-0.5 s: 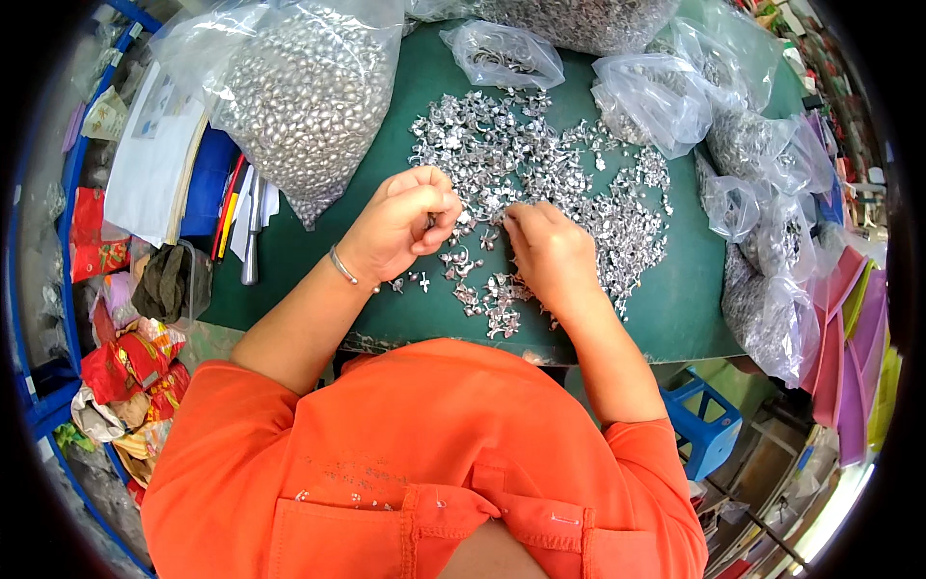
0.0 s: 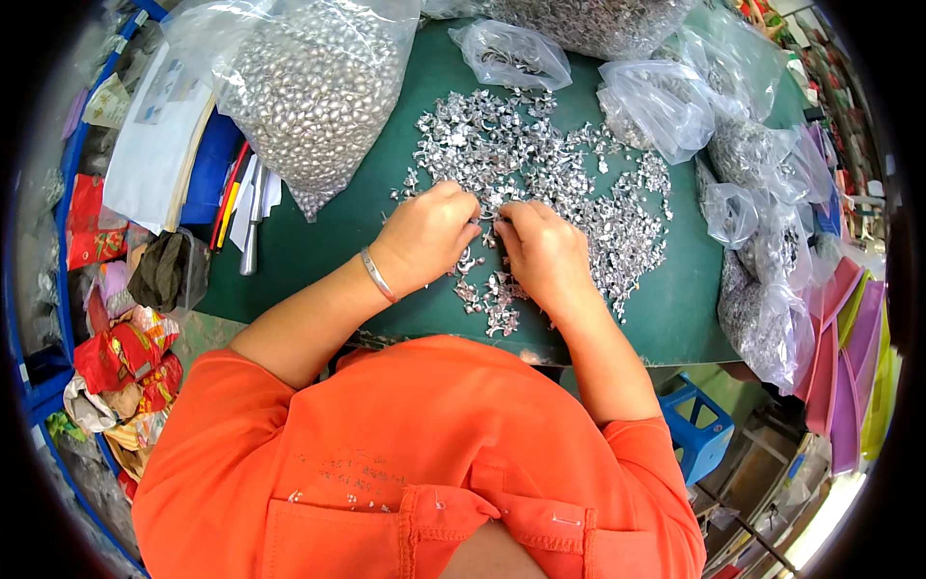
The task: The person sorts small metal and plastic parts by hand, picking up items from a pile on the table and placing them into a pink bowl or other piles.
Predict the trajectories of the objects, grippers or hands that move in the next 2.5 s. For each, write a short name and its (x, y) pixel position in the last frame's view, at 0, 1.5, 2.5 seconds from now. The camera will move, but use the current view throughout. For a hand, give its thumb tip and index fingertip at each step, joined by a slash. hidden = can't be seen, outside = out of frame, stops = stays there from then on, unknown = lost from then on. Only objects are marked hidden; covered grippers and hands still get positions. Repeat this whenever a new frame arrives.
left hand: (474, 226)/(473, 213) (497, 223)/(491, 215) (486, 205)/(482, 204)
right hand: (502, 226)/(510, 221) (532, 241)/(538, 233) (548, 257)/(545, 252)

